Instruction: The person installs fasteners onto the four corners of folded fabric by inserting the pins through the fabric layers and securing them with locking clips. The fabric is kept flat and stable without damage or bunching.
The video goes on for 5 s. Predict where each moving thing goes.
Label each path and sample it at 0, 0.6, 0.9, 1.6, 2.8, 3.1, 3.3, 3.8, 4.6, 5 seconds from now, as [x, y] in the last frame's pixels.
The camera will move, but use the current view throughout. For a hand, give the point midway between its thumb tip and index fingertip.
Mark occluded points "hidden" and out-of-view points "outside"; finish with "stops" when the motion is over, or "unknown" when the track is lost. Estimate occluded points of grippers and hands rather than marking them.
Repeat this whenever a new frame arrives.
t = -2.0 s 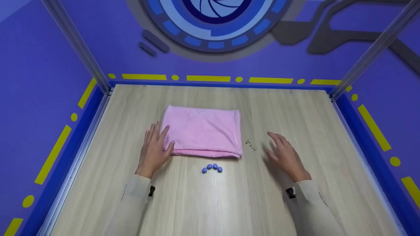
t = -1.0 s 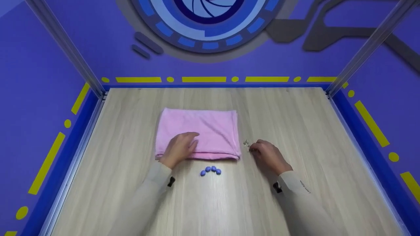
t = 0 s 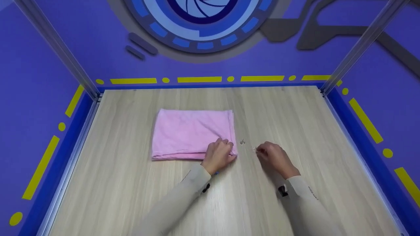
small metal pin: [255, 150] [254, 149] [250, 144] [235, 139] [227, 138] [227, 139] [226, 139] hidden hidden hidden
left hand: [234, 154] [233, 151] [232, 145] [225, 137] [224, 137] [224, 138] [224, 138] [225, 139] [214, 149] [207, 171]
right hand: [260, 155] [259, 153] [255, 149] [239, 142] [229, 139] [228, 139] [227, 139] [226, 140] [227, 143] [228, 143]

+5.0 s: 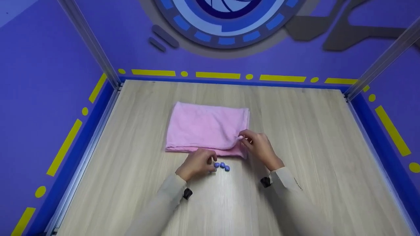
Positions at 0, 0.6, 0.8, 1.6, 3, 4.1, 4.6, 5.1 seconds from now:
blue locking clip: [212, 165] [213, 160] [217, 154] [231, 134] [232, 136] [234, 135] stops
left hand: [218, 167] [217, 162] [222, 147] [235, 136] [235, 138] [237, 137] [237, 138] [239, 145]

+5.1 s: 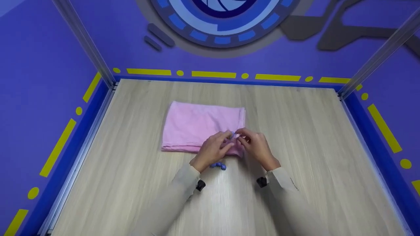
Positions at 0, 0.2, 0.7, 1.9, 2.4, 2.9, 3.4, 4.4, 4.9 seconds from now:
left hand: [236, 143] [235, 149] [229, 133] [213, 124] [216, 127] [207, 119] [205, 120] [204, 133] [219, 136]
right hand: [239, 138] [239, 138] [245, 138] [249, 144] [251, 146] [251, 147] [256, 144] stops

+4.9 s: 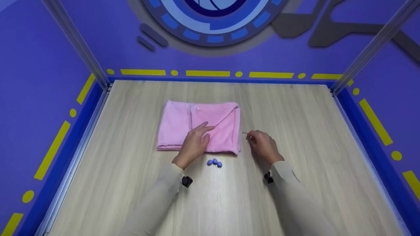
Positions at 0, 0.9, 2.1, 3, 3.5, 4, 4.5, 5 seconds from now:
small metal pin: [247, 138] [251, 138] [253, 137] [248, 131] [241, 129] [234, 128] [230, 130] [230, 130]
left hand: [214, 134] [236, 159] [234, 140] [228, 130] stops
right hand: [251, 141] [253, 142] [256, 139] [250, 133] [244, 132] [238, 131] [235, 129] [233, 130]

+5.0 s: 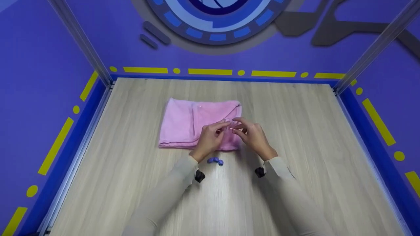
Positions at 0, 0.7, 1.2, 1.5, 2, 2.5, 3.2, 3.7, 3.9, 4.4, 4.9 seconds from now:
left hand: [230, 129] [231, 130] [230, 128] [230, 129] [231, 130] [232, 131] [223, 136] [221, 158] [218, 161] [219, 159] [221, 138]

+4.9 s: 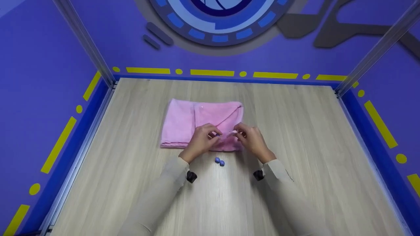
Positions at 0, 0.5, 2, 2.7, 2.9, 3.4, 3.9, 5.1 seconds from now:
left hand: [223, 138] [225, 130] [228, 134] [227, 132] [228, 132] [229, 132] [228, 132] [232, 143]

